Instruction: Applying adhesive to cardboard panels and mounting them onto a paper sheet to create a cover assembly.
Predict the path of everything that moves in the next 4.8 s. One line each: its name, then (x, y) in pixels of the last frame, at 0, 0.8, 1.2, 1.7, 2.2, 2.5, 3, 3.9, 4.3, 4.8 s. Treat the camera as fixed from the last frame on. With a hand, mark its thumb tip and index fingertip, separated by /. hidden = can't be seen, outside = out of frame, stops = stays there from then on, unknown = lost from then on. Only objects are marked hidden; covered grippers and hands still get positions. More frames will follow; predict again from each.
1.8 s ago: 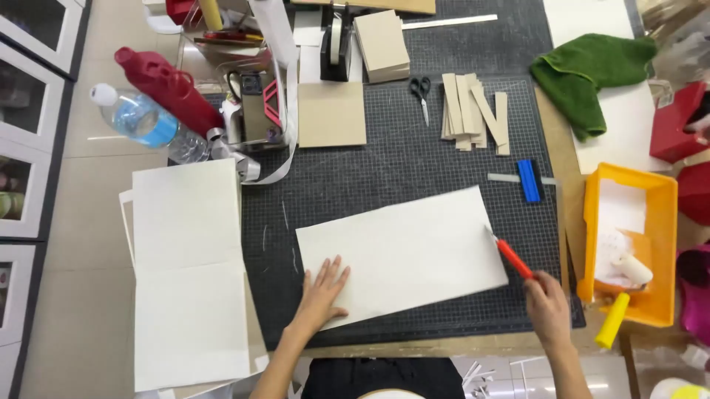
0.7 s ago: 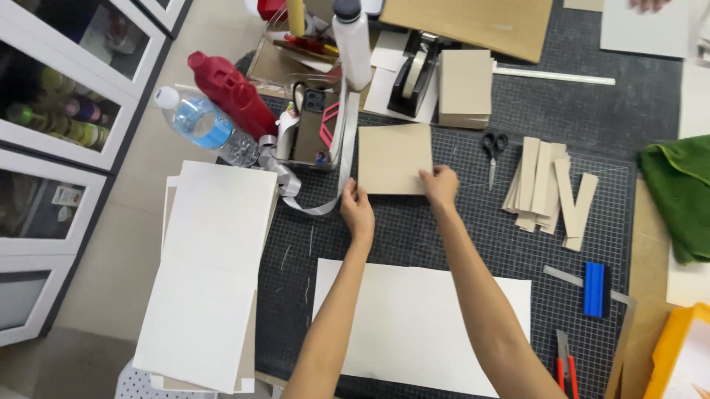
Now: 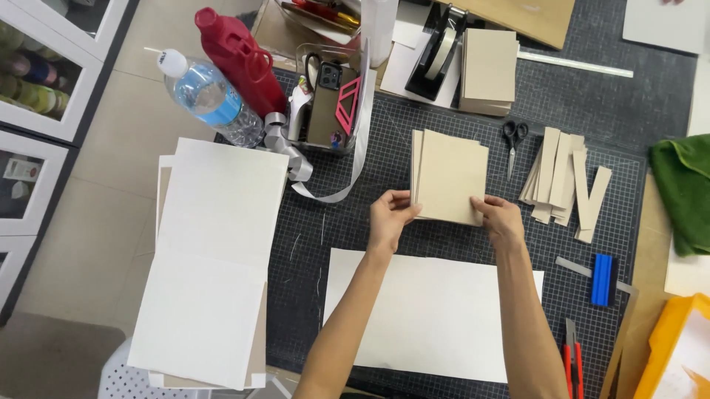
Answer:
stack of cardboard squares: (444, 177) (419, 181) (409, 147) stops
square cardboard panel: hidden hidden (434, 193) (373, 298) (395, 306) stops
square cardboard panel: hidden (466, 181) (486, 187) (423, 299) (485, 307) (499, 314) stops
white paper-covered board: (210, 260) (210, 260) (210, 260) (210, 260) (210, 260) (210, 260) (209, 267) (187, 207) (173, 214) (167, 210)
cardboard cover with white corners: (259, 344) (259, 344) (259, 344) (259, 344) (259, 344) (259, 344) (259, 344) (190, 211) (178, 210) (173, 205)
left hand: (423, 206)/(411, 194) (414, 216)/(396, 204) (391, 173)/(375, 165) (369, 330)/(366, 306) (372, 356)/(358, 318) (370, 361)/(362, 323) (268, 250)/(242, 228) (176, 266)/(182, 242) (157, 276)/(165, 249) (149, 281)/(163, 252)
right hand: (470, 199)/(481, 197) (489, 202)/(490, 204) (507, 219)/(509, 211) (441, 332)/(445, 322) (509, 353)/(522, 341) (528, 355)/(545, 347) (533, 356)/(546, 350) stops

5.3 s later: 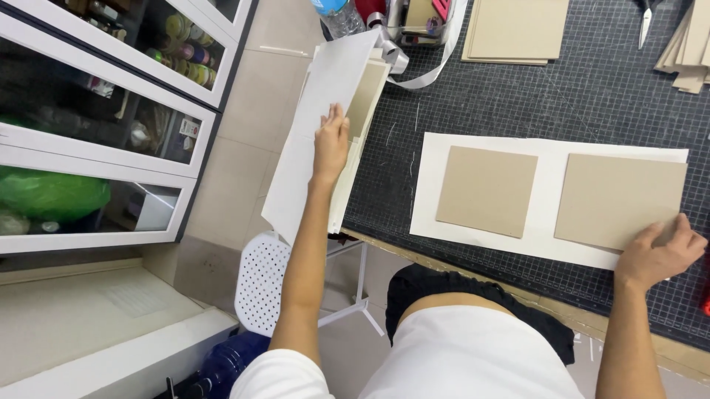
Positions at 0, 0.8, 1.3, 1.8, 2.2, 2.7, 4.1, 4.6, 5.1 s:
white paper-covered board: (314, 135) (311, 97) (327, 139) stops
cardboard cover with white corners: (323, 130) (352, 218) stops
left hand: (347, 119)/(339, 103) (321, 103)/(317, 88) (418, 146)/(413, 123) (470, 175)/(463, 146) (470, 169)/(462, 141) (468, 167)/(461, 139) (481, 221)/(462, 179) (487, 218)/(470, 168) (490, 217)/(473, 168)
right hand: (663, 224)/(681, 216) (663, 223)/(681, 216) (661, 223)/(681, 212) (659, 209)/(678, 202) (656, 208)/(679, 202) (655, 207)/(677, 201) (639, 136)/(665, 119) (674, 23)/(709, 22) (693, 26)/(696, 33)

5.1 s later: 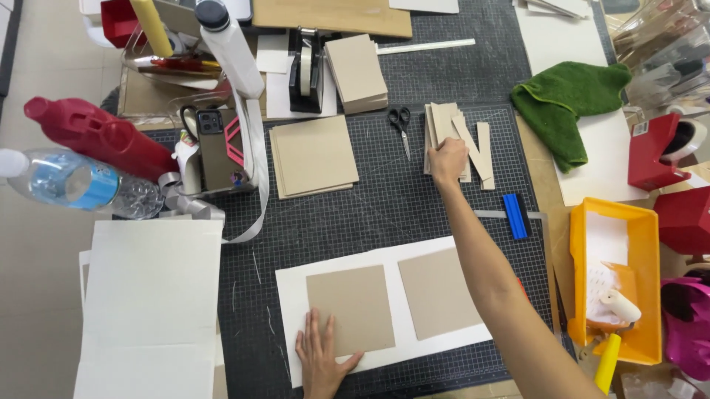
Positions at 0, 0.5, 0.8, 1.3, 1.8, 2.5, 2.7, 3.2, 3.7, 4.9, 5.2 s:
narrow cardboard strip: hidden (438, 136) (420, 198) (400, 278) (439, 256) (399, 312) (391, 318) (391, 317) (387, 312) (378, 309) (378, 309)
narrow cardboard strip: hidden hidden hidden (380, 346) (372, 235) (362, 294) stops
narrow cardboard strip: hidden hidden hidden hidden (383, 288) (314, 302) (292, 333) stops
left hand: (363, 352)/(329, 315) (362, 356)/(327, 319) (376, 322)/(363, 296) (397, 331)/(392, 305) (377, 237)/(361, 215) (315, 315)/(312, 297) (295, 337)/(285, 317) (304, 344)/(287, 319) (318, 372)/(310, 352) stops
right hand: (433, 149)/(437, 154) (435, 154)/(441, 153) (428, 218)/(432, 217) (405, 302)/(410, 292) (440, 267)/(437, 260) (404, 330)/(409, 314) (396, 336)/(399, 318) (396, 334)/(398, 311) (380, 323)/(391, 301) (365, 319)/(384, 295) (366, 320)/(384, 295)

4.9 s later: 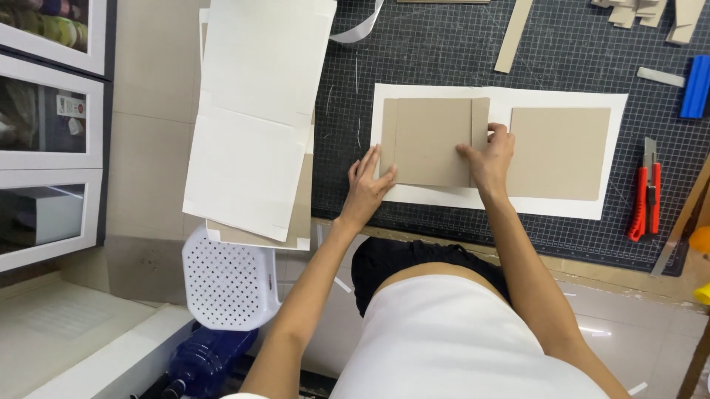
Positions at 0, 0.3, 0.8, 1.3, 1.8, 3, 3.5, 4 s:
narrow cardboard strip: (478, 141) (479, 140) (476, 141) (487, 143) (491, 141) (489, 145) (491, 147) (492, 151)
right hand: (460, 148)/(491, 127) (461, 149)/(491, 126) (463, 148)/(489, 127) (487, 150)/(501, 125) (479, 142)/(492, 129) (480, 143)/(499, 131) (482, 159)/(507, 143) (483, 160)/(500, 147)

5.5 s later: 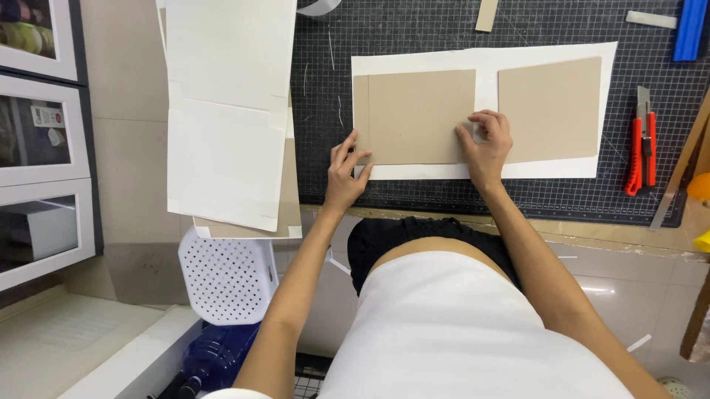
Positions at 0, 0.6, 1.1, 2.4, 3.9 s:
yellow-handled glue roller: (702, 241) (702, 241) (702, 241) outside outside
left hand: (372, 163)/(370, 154) (370, 163)/(369, 155) (370, 163)/(369, 155) (467, 142)/(457, 123) outside
right hand: (457, 125)/(469, 120) (456, 125)/(467, 121) (455, 125)/(467, 123) outside outside

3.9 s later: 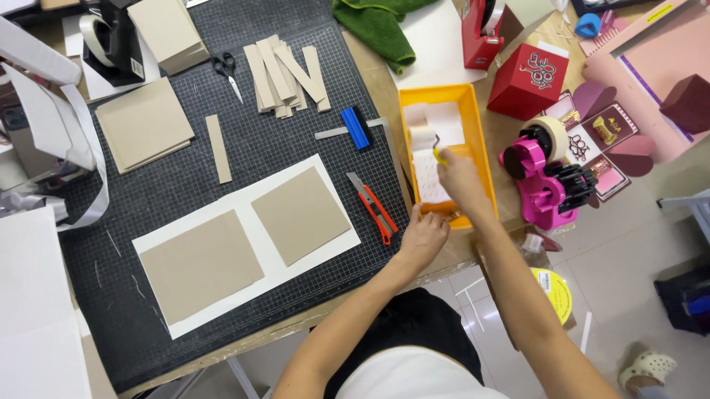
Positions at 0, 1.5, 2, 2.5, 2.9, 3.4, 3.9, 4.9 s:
yellow-handled glue roller: (437, 153) (456, 205) (467, 211) (454, 196) (510, 177) (247, 245) (217, 258) (176, 259)
left hand: (439, 227)/(443, 225) (459, 237)/(456, 238) (458, 227)/(458, 229) (451, 228)/(452, 229) (428, 234)/(437, 225) (220, 298)/(179, 305) (254, 284)/(179, 301) (253, 278)/(171, 303)
right hand: (438, 165)/(437, 157) (466, 215)/(466, 201) (479, 218)/(481, 211) (459, 198)/(472, 193) (520, 169)/(515, 163) (269, 268)/(269, 259) (231, 277)/(235, 269) (213, 241)/(200, 243)

